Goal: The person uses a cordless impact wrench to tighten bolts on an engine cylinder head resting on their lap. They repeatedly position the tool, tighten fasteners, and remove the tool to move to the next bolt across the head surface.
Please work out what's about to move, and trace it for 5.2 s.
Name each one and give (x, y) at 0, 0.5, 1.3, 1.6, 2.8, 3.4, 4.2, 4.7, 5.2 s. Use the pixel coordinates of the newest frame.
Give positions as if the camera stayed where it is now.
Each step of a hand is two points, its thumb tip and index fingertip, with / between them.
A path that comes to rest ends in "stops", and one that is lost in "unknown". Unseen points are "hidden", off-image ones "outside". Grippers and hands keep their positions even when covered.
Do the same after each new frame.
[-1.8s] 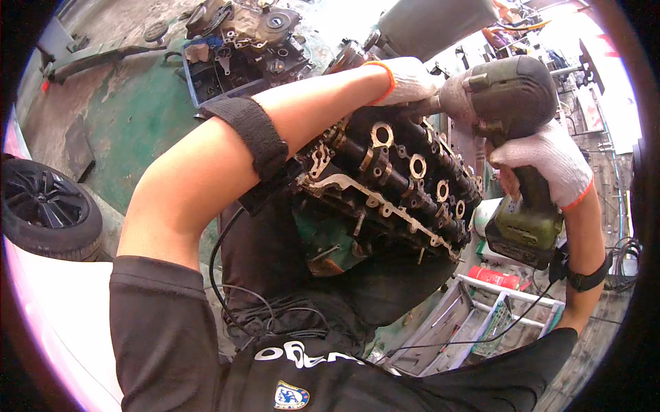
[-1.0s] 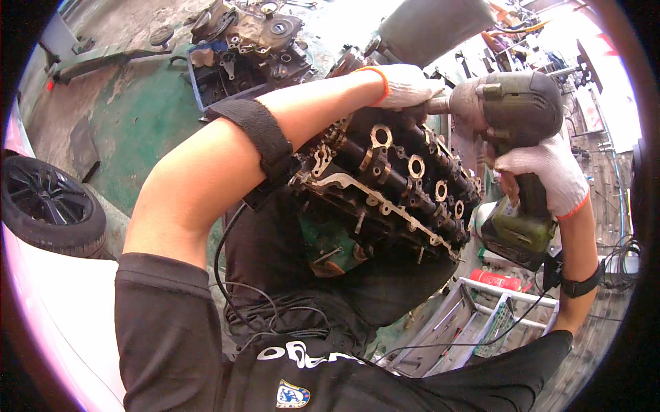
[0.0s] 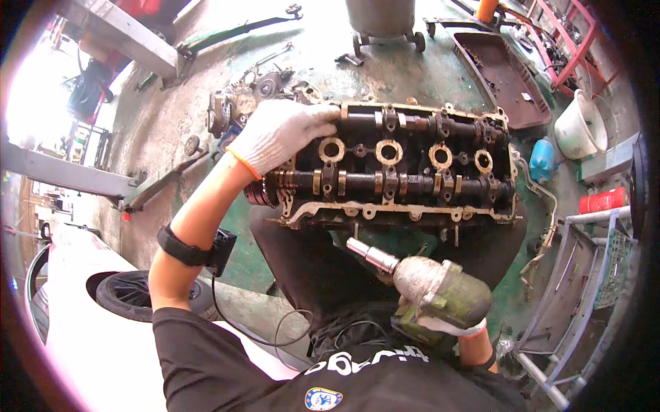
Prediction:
green cordless impact wrench: (437, 294) (433, 287) (405, 90) (385, 83) (377, 54) (381, 45) (442, 277) (454, 263) (490, 291)
handful of dark oily bolts: hidden (272, 77) hidden hidden hidden hidden hidden (330, 93) (366, 250)
left hand: (329, 133)/(331, 115) (263, 52)/(294, 75) (323, 68)/(315, 68) (325, 63)/(320, 68) (325, 78)/(318, 76) (341, 104)/(343, 89) (338, 110)/(324, 105) (332, 70)/(314, 87) (346, 239)/(356, 227)
right hand: (416, 317)/(404, 285) (413, 318)/(407, 285) (397, 132)/(383, 108) (382, 122)/(379, 104) (380, 98)/(389, 94) (379, 85)/(388, 83) (417, 320)/(415, 265) (442, 293)/(424, 281) (498, 308)/(464, 316)

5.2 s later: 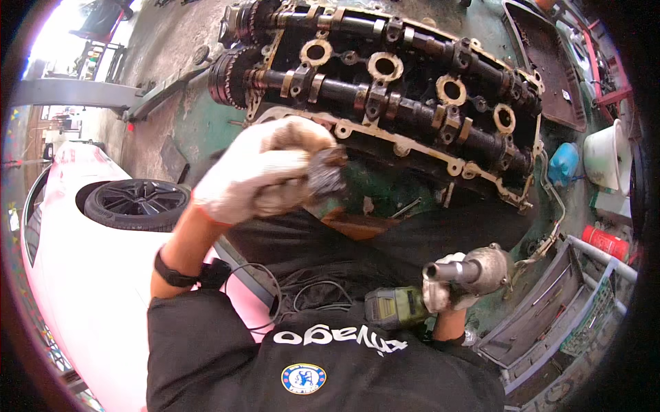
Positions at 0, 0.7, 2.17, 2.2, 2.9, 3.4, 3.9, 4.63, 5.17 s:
green cordless impact wrench: (469, 278) (458, 252) (442, 247) (444, 246) (454, 305) (465, 307) (468, 305) (468, 308) (473, 304)
handful of dark oily bolts: (327, 175) (298, 149) hidden hidden hidden hidden hidden hidden hidden
left hand: (303, 154)/(321, 143) (278, 141)/(308, 91) outside outside (377, 192)/(386, 182) (375, 186)/(369, 184) (381, 202)/(377, 198) (386, 211)/(384, 206) (395, 215)/(393, 210)
right hand: (471, 302)/(433, 295) (450, 286)/(424, 243) (428, 279)/(405, 240) (428, 278)/(404, 241) (455, 318)/(435, 300) (444, 332)/(456, 290) (445, 327)/(456, 286) (445, 325)/(460, 287) (448, 322)/(461, 285)

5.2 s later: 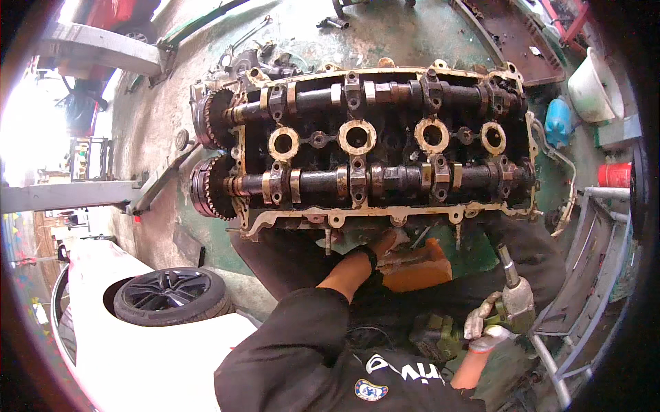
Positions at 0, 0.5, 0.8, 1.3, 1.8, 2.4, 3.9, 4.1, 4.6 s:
green cordless impact wrench: (510, 307) (508, 302) (514, 320) (488, 293) (480, 289) (480, 288) (503, 269) (503, 263) (505, 242)
left hand: (415, 241)/(412, 236) (460, 249)/(462, 243) (442, 312)/(466, 276) (266, 211)/(255, 200) (253, 150)/(259, 133) (263, 140)/(254, 135) (298, 152)/(292, 150) (303, 156)/(300, 154) (329, 119)/(325, 105)
right hand: (492, 332)/(495, 294) (495, 326)/(493, 286) (511, 340)/(506, 310) (490, 322)/(464, 286) (477, 320)/(449, 285) (472, 321)/(447, 281) (488, 302)/(472, 264) (491, 296)/(476, 258) (492, 259)/(478, 224)

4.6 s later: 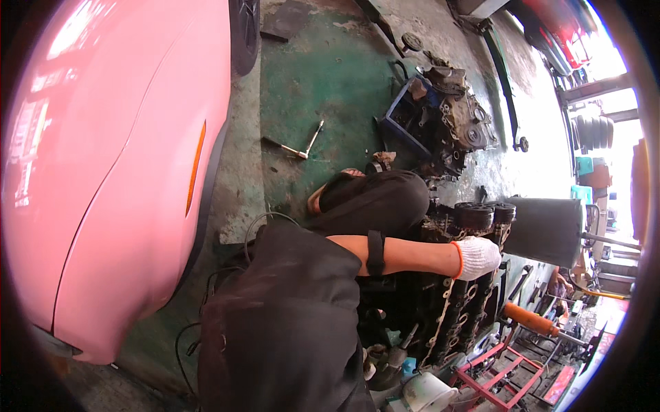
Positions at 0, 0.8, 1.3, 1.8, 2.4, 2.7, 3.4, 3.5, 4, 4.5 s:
green cordless impact wrench: (394, 360) (378, 379) (403, 411) (437, 366) (421, 349) (388, 368) (505, 353) (507, 346) (512, 346) (526, 324)
left hand: (475, 270)/(480, 265) (474, 264)/(479, 264) (474, 268)/(483, 261) (466, 282)/(471, 278) (463, 274)/(468, 270) (470, 264)/(476, 258) (513, 252)/(512, 246) (510, 251)/(509, 246) (508, 249)/(502, 241) (508, 247)/(506, 245)
right hand: (383, 358)/(394, 340) (357, 379)/(374, 363) (379, 409)/(408, 393) (415, 372)/(431, 346) (405, 356)/(409, 324) (370, 357)/(372, 348) (486, 358)/(491, 342) (490, 353)/(492, 340) (488, 357)/(496, 340) (508, 337)/(507, 325)

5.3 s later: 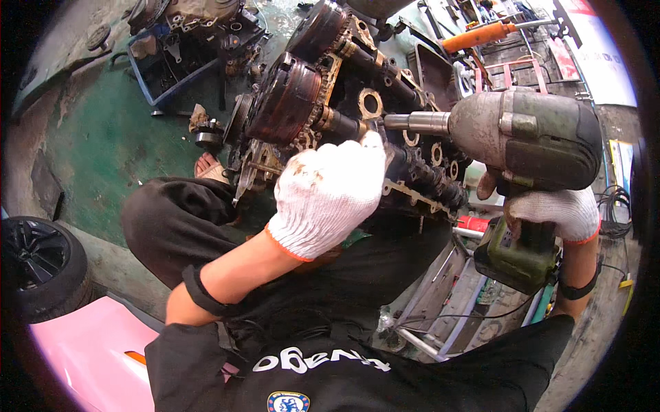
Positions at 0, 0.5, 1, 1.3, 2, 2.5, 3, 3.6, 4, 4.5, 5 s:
green cordless impact wrench: (526, 152) (520, 169) (522, 142) (525, 149) (523, 146) (519, 148) (523, 140) (568, 166) (458, 268) (396, 274) (395, 264)
left hand: (366, 159)/(368, 136) (376, 162)/(363, 172) (361, 167)/(366, 145) (362, 174)/(361, 157) (367, 176)/(365, 157) (371, 176)/(369, 161) (371, 178)/(374, 157) (371, 166)/(369, 152) (332, 178)/(319, 111) (339, 170)/(334, 105) (338, 122)/(340, 86)
right hand: (512, 213)/(500, 156) (510, 228)/(498, 164) (505, 212)/(493, 140) (503, 210)/(487, 136) (514, 214)/(500, 136) (515, 213)/(499, 132) (520, 209)/(499, 138) (553, 216)/(532, 151) (438, 256)/(416, 257) (397, 289)/(364, 269) (395, 295)/(368, 263)

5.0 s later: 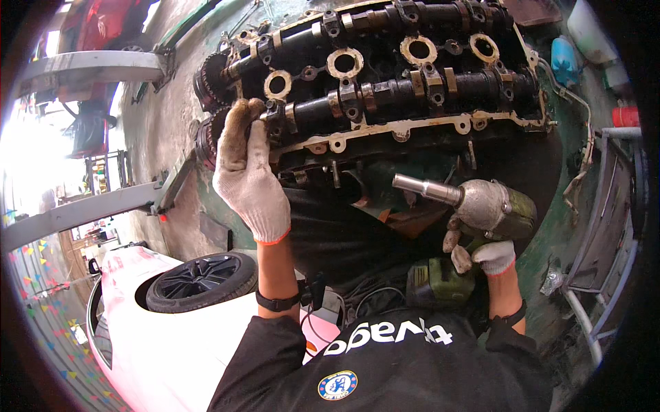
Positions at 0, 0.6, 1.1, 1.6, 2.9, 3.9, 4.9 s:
green cordless impact wrench: (485, 216) (481, 213) (481, 213) (480, 213) (313, 122) outside outside
left hand: (253, 127)/(238, 105) (266, 123)/(255, 103) (244, 121)/(227, 103) (188, 152)/(167, 133) (305, 144)/(295, 137) (318, 163)/(302, 137) (319, 158)/(308, 136)
right hand: (483, 263)/(451, 220) (472, 255)/(448, 210) (468, 254)/(451, 206) (472, 254)/(445, 211) (354, 266)/(320, 73) (379, 205)/(370, 1) (424, 73)/outside

